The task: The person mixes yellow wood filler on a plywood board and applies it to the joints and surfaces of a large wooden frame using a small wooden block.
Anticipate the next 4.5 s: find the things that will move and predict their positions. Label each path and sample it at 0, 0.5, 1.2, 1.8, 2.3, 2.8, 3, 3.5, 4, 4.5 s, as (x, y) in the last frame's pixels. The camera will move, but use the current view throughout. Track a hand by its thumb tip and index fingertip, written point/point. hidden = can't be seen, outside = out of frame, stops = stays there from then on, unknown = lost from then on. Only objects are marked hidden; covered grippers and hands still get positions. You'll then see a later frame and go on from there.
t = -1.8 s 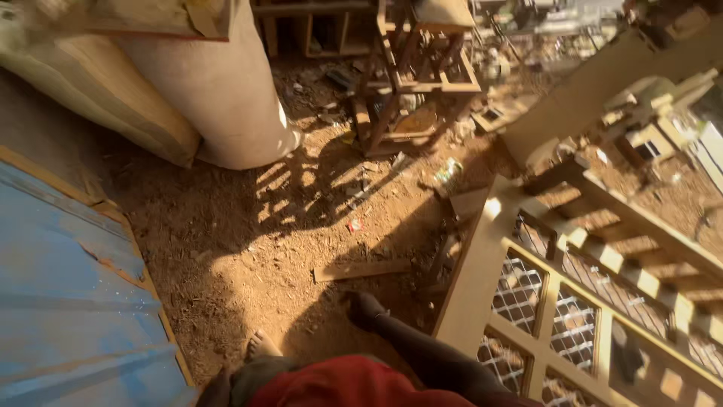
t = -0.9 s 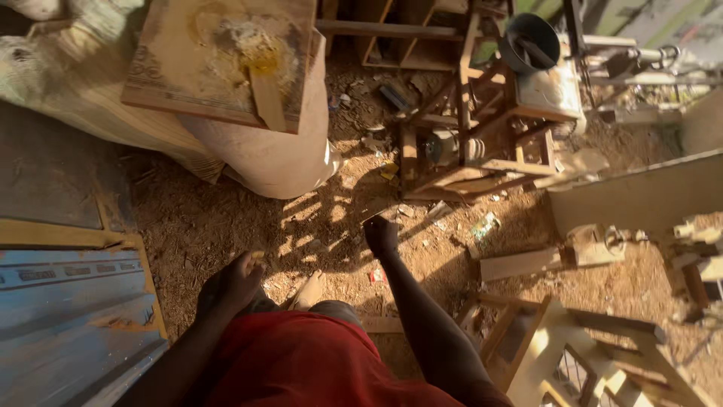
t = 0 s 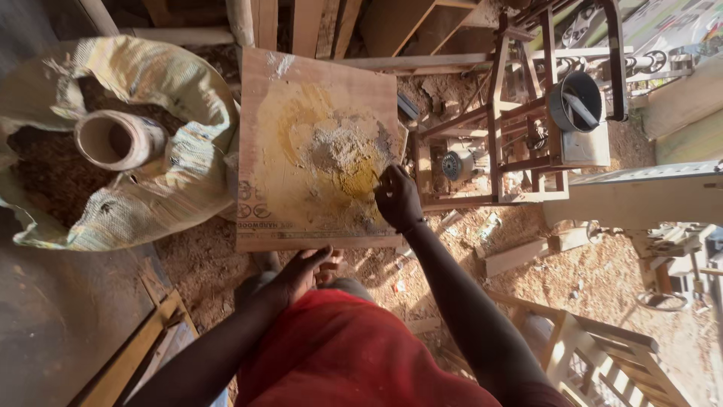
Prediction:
small flat wooden block: (378, 181) (356, 168) (357, 170) (375, 183) (369, 175) (379, 160) (363, 169) (335, 213) (339, 175) (339, 182)
left hand: (326, 248)/(334, 250) (320, 237)/(325, 240) (319, 233)/(324, 236) (316, 231)/(322, 234) stops
right hand: (380, 189)/(386, 188) (360, 177)/(345, 165) (353, 182)/(343, 171) (368, 194)/(355, 180) (365, 183)/(351, 171) (376, 160)/(372, 155) (367, 172)/(367, 169) (343, 219)/(355, 226) (350, 198)/(349, 188) (362, 193)/(349, 181)

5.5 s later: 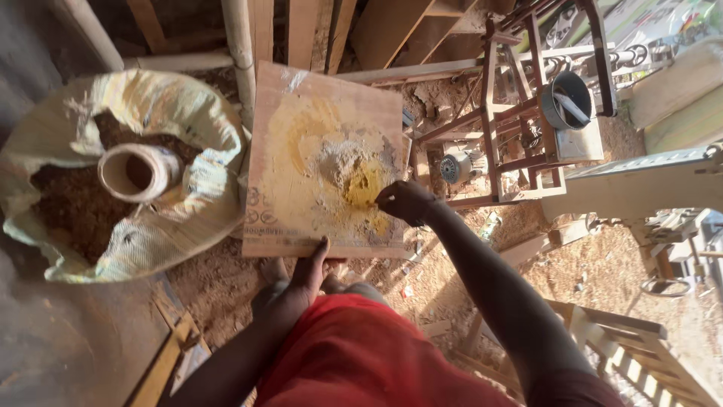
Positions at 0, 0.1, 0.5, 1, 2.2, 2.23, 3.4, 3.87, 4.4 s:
small flat wooden block: (384, 201) (383, 209) (443, 281) outside outside outside outside outside outside
left hand: (324, 238)/(336, 244) (322, 246)/(335, 253) (339, 294)/(342, 293) (417, 356)/(409, 359) outside outside outside outside outside
right hand: (379, 205)/(375, 203) (392, 205)/(377, 199) (459, 272)/(436, 251) outside outside outside outside outside outside

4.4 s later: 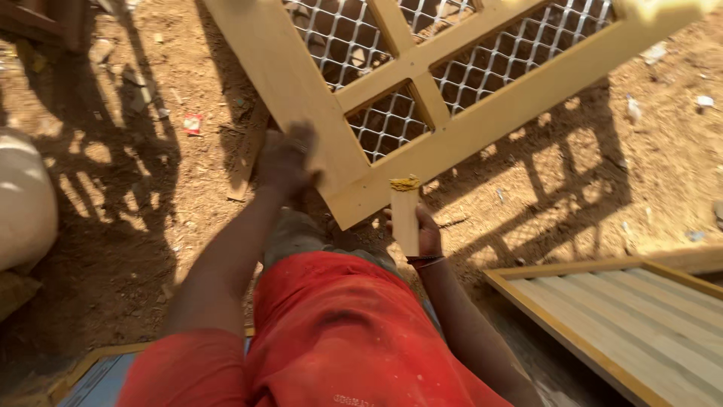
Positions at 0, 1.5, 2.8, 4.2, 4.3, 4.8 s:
small flat wooden block: (406, 216) (367, 176) (343, 199) (346, 185) (349, 178) (355, 177)
left hand: (318, 174)/(306, 129) (313, 180)/(313, 187) (321, 200)/(323, 201) (309, 195)/(314, 196) stops
right hand: (421, 205)/(407, 192) (360, 178)/(374, 172) (339, 199)/(337, 191) (348, 203)/(353, 188) (351, 196)/(353, 174) (355, 197)/(356, 170)

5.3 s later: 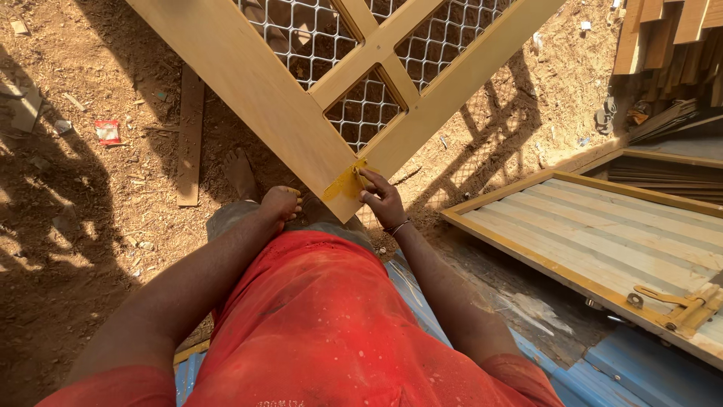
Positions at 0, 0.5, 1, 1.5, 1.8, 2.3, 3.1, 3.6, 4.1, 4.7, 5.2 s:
small flat wooden block: (366, 181) (364, 179) (361, 164) (327, 197) (319, 214) (378, 230) (386, 208) (359, 201) (366, 228) (380, 217) (408, 157)
left hand: (297, 191)/(302, 189) (302, 188)/(306, 186) (297, 187)/(301, 187) (283, 191)/(288, 188) (262, 179)/(267, 177) (337, 162)/(345, 153) (321, 178)/(317, 156) (297, 171)/(314, 176) (288, 166)/(290, 171) (279, 174)/(283, 177) (275, 180)/(277, 180)
right hand: (364, 194)/(362, 169) (364, 187)/(368, 182) (358, 166)/(362, 164) (323, 200)/(331, 195) (318, 213)/(319, 213) (380, 213)/(371, 204) (385, 203)/(380, 182) (358, 220)/(355, 200) (375, 223)/(371, 216) (386, 218)/(391, 217) (414, 178)/(409, 152)

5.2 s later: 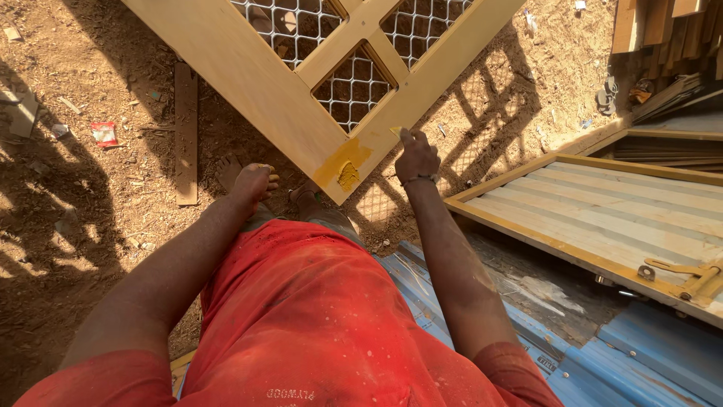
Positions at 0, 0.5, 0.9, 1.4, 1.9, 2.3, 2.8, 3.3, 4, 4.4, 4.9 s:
small flat wooden block: (401, 136) (377, 137) (339, 172) (361, 182) (353, 205) (366, 160) (328, 210) (341, 176) (339, 173) (342, 199) (344, 183)
left hand: (269, 168)/(271, 168) (250, 177)/(256, 175) (277, 161)/(299, 169) (273, 152)/(298, 163) (269, 149)/(296, 161) (272, 150)/(296, 163) (276, 153)/(298, 165) (270, 150)/(296, 163) (274, 153)/(298, 165) (275, 151)/(301, 162) (265, 154)/(283, 163)
right hand: (408, 157)/(402, 130) (377, 139)/(381, 133) (339, 175)/(344, 169) (360, 188)/(357, 172) (358, 215)/(358, 196) (365, 161)/(369, 158) (329, 212)/(332, 211) (342, 199)/(339, 173) (334, 181)/(343, 169) (341, 213)/(343, 202) (345, 187)/(348, 182)

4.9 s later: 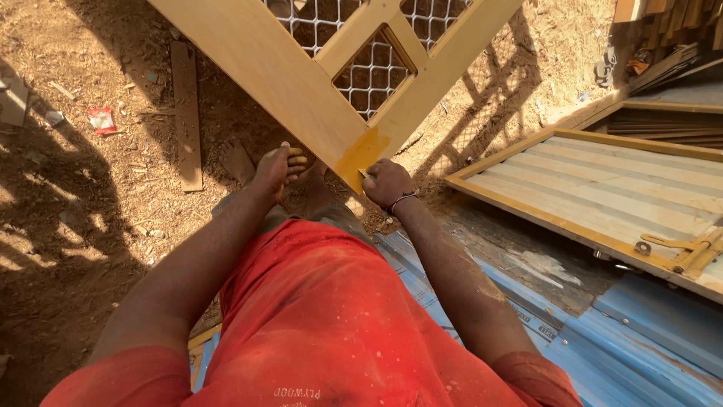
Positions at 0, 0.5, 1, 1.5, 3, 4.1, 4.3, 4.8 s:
small flat wooden block: (367, 176) (377, 208) (405, 208) (448, 191) (382, 162) (354, 177) (351, 191) (413, 200)
left hand: (285, 148)/(301, 156) (315, 169)/(316, 163) (366, 183)/(372, 145) (384, 182)/(382, 175) (323, 168)/(322, 142) (287, 155)/(273, 152) (276, 153)/(266, 149) (273, 177)/(266, 180)
right hand: (369, 180)/(370, 174) (382, 213)/(380, 206) (407, 211)/(403, 204) (457, 179)/(438, 170) (382, 172)/(379, 151) (345, 161)/(350, 163) (341, 178)/(341, 187) (418, 184)/(396, 179)

